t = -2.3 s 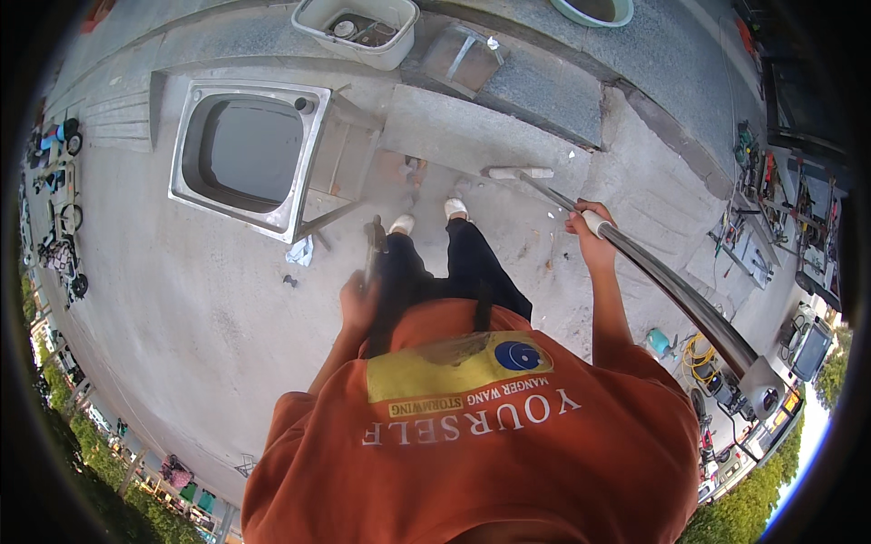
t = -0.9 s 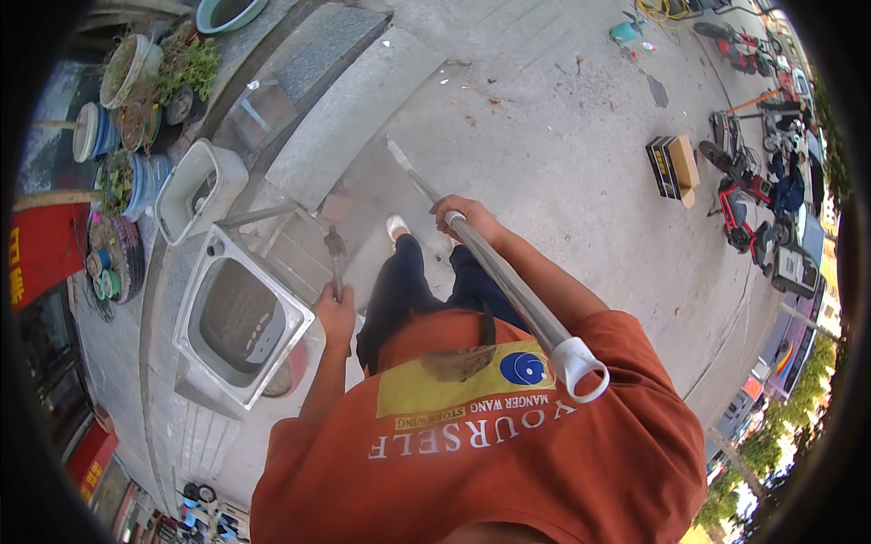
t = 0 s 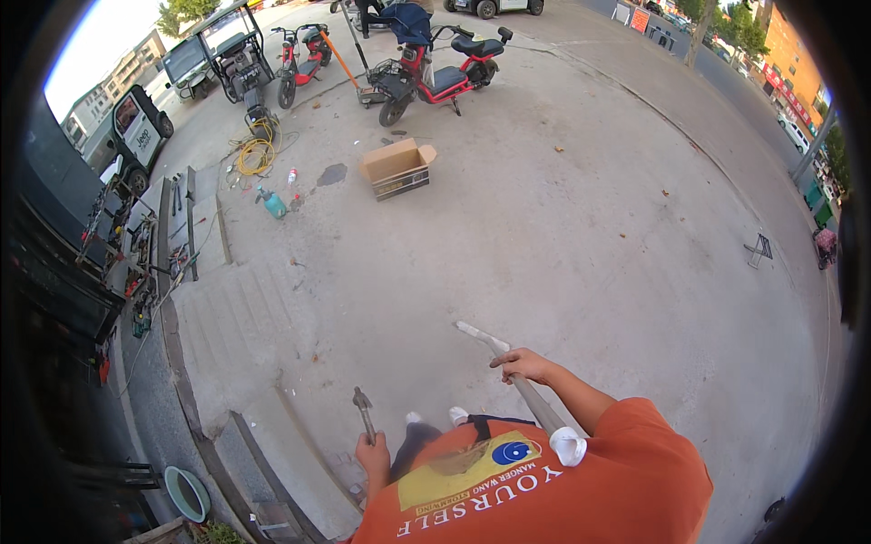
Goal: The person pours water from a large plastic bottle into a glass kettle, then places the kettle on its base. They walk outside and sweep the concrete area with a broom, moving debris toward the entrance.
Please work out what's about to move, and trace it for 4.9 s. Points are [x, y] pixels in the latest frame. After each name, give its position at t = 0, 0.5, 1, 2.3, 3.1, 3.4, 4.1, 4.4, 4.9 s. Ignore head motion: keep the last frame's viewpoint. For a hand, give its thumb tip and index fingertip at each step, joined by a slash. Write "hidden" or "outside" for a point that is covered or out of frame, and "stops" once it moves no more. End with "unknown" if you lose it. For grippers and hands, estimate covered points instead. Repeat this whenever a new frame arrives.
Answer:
long-handled broom: [504, 356] [573, 287] [617, 286] [624, 145] [600, 130] [591, 130] [573, 118] [586, 134] [561, 116]
metal claw hammer: [366, 415] [420, 286] [483, 214] [534, 165] [567, 160] [569, 176] [565, 182] [574, 194] [574, 189]
left hand: [378, 432]/[377, 442] [425, 303]/[416, 311] [485, 231]/[475, 238] [544, 170]/[542, 176] [577, 163]/[576, 168] [581, 179]/[582, 184] [580, 185]/[583, 192] [587, 195]/[591, 202] [589, 190]/[592, 197]
right hand: [506, 371]/[493, 368] [589, 320]/[587, 321] [622, 311]/[622, 309] [629, 157]/[629, 159] [621, 141]/[616, 141] [611, 140]/[604, 139] [593, 129]/[587, 129] [611, 141]/[603, 140] [587, 124]/[579, 123]

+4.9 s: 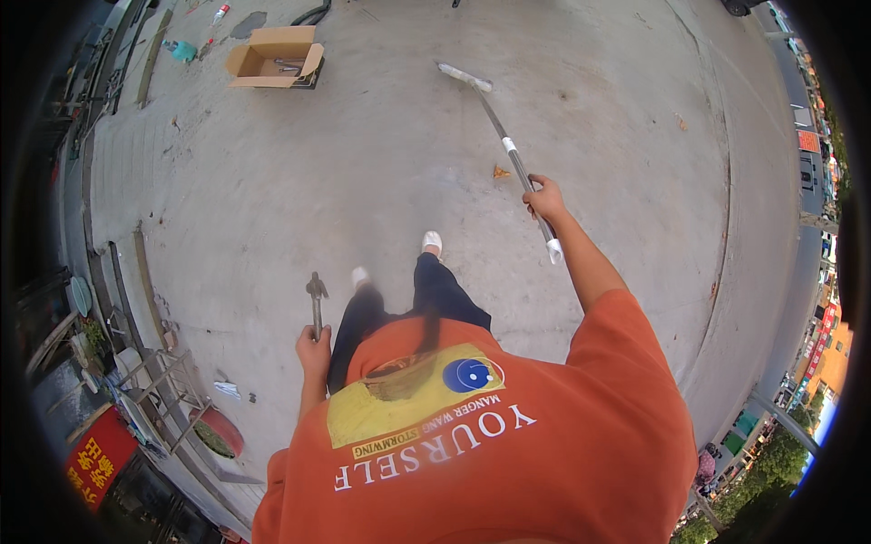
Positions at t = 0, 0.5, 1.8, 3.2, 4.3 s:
long-handled broom: [508, 144] [518, 173] [495, 294] [444, 285] [385, 298]
metal claw hammer: [316, 306] [320, 316] [292, 346] [305, 353] [299, 353]
dry orange leaf: [501, 173] [501, 173] [501, 173] [408, 226] [364, 276]
left hand: [326, 327]/[322, 337] [332, 335]/[328, 343] [301, 361]/[299, 367] [315, 366]/[315, 372] [311, 368]/[310, 375]
right hand: [527, 200]/[529, 179] [565, 235]/[557, 210] [515, 364]/[523, 336] [473, 343]/[477, 314] [434, 356]/[433, 324]

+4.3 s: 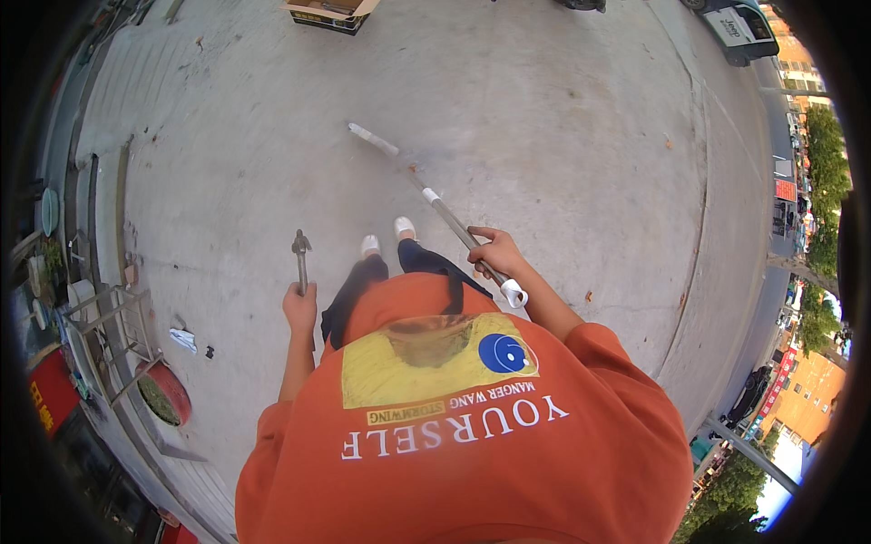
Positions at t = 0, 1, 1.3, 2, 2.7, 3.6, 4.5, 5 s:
long-handled broom: [429, 194] [438, 216] [449, 208] [416, 193] [410, 174] [353, 205] [278, 218] [171, 205]
metal claw hammer: [301, 264] [299, 258] [294, 258] [297, 279] [305, 297] [255, 290] [172, 268] [141, 256]
dry orange leaf: [412, 167] [407, 180] [359, 178] [355, 183] [355, 183] [355, 183] [355, 183] [261, 186]
left hand: [311, 283]/[307, 294] [310, 278]/[308, 289] [304, 279]/[303, 290] [310, 295]/[311, 307] [321, 308]/[324, 318] [262, 306]/[262, 313] [177, 284]/[180, 293] [146, 266]/[149, 277]
right hand: [474, 258]/[470, 232] [465, 271]/[467, 253] [494, 275]/[493, 253] [451, 242]/[450, 226] [445, 218]/[445, 197] [392, 260]/[395, 231] [282, 262]/[286, 262] [171, 250]/[189, 239]

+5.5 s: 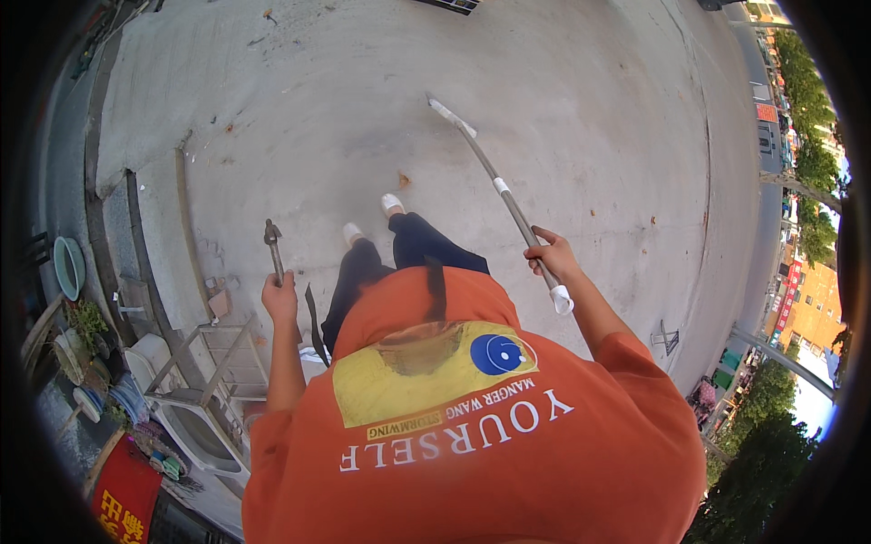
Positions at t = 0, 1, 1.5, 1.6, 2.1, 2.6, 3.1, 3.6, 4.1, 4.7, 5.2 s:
long-handled broom: [499, 185] [534, 176] [486, 185] [464, 187] [361, 209] [395, 190] [442, 141] [487, 142] [573, 167] [557, 157] [468, 106]
metal claw hammer: [275, 254] [271, 248] [267, 269] [273, 263] [274, 292] [278, 295] [401, 349] [482, 321] [516, 319] [517, 289] [538, 254]
left hand: [289, 271]/[289, 283] [285, 270]/[284, 284] [284, 287]/[287, 300] [288, 281]/[291, 293] [290, 306]/[292, 315] [295, 305]/[299, 316] [411, 340]/[420, 342] [490, 312]/[496, 312] [527, 312]/[531, 315] [529, 286]/[534, 294] [552, 250]/[559, 258]
right hand: [529, 252]/[532, 229] [540, 224]/[544, 216] [502, 236]/[503, 224] [486, 242]/[491, 221] [416, 250]/[408, 232] [480, 212]/[468, 210] [528, 135]/[510, 132] [576, 142]/[557, 129] [641, 186]/[629, 174] [625, 173]/[614, 163] [537, 110]/[521, 103]

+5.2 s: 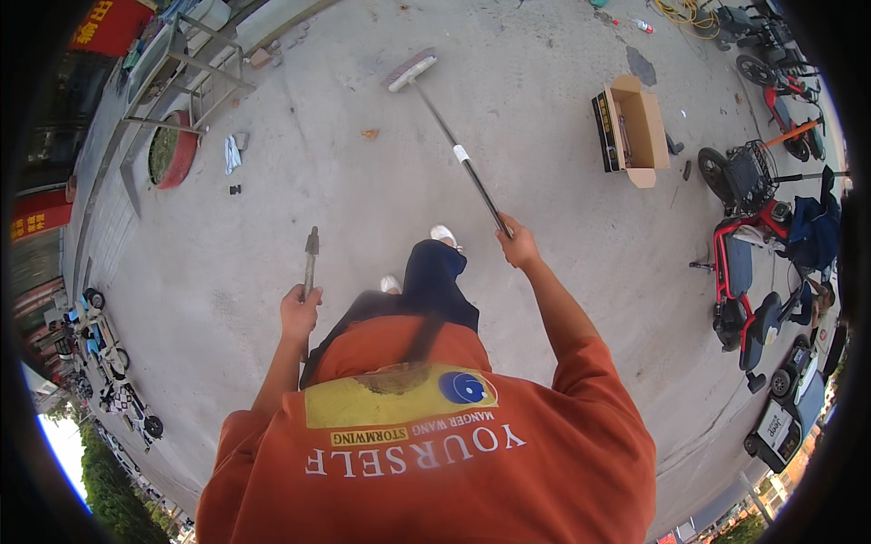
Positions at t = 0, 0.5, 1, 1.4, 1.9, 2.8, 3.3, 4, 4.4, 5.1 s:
long-handled broom: [460, 152] [510, 248] [424, 100] [396, 88] [415, 256] [338, 100] [341, 150] [311, 130] [305, 30] [356, 68]
metal claw hammer: [309, 269] [299, 281] [305, 274] [295, 307] [249, 281] [200, 215] [200, 208] [196, 176] [198, 152] [222, 83]
dry orange leaf: [370, 133] [370, 133] [370, 133] [370, 133] [370, 133] [312, 50] [323, 35] stops
left hand: [318, 287]/[315, 300] [310, 293]/[310, 308] [316, 292]/[317, 308] [307, 322]/[310, 335] [256, 297]/[257, 308] [205, 229]/[206, 241] [204, 221]/[202, 233] [194, 189]/[191, 197] [197, 164]/[192, 174] [218, 92]/[212, 104]
right hand: [498, 235]/[500, 217] [559, 341]/[561, 322] [465, 156]/[464, 143] [451, 148]/[451, 132] [468, 355]/[472, 335] [352, 164]/[361, 150] [361, 241]/[372, 222] [313, 203]/[325, 190] [310, 67]/[323, 58] [381, 113]/[389, 103]

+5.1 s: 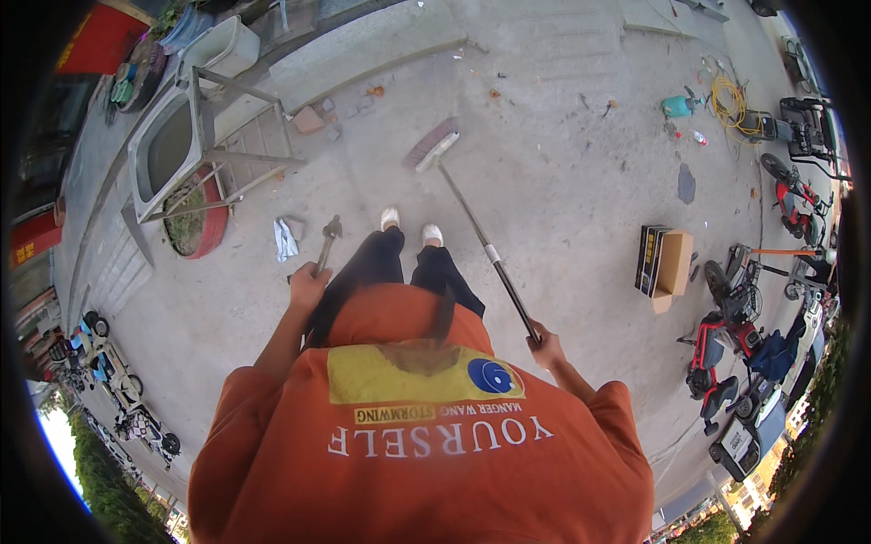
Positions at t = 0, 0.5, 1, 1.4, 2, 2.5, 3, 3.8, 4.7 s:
long-handled broom: [490, 250] [467, 232] [410, 172] [443, 135] [549, 175] [476, 61] [464, 36] [421, 43] [400, 41]
metal claw hammer: [325, 249] [312, 199] [284, 218] [284, 206] [313, 128] [321, 97] [302, 62] [282, 73] [287, 71]
left hand: [328, 269]/[319, 279] [313, 216]/[306, 225] [291, 229]/[291, 242] [293, 217]/[293, 228] [319, 140]/[316, 153] [328, 111]/[324, 125] [305, 73]/[301, 85] [285, 82]/[284, 92] [289, 80]/[289, 91]
right hand: [530, 339]/[531, 320] [482, 289]/[488, 273] [448, 217]/[450, 196] [477, 210]/[485, 185] [542, 197]/[544, 202] [483, 94]/[486, 96] [472, 66]/[475, 75] [428, 72]/[435, 76] [405, 67]/[407, 69]

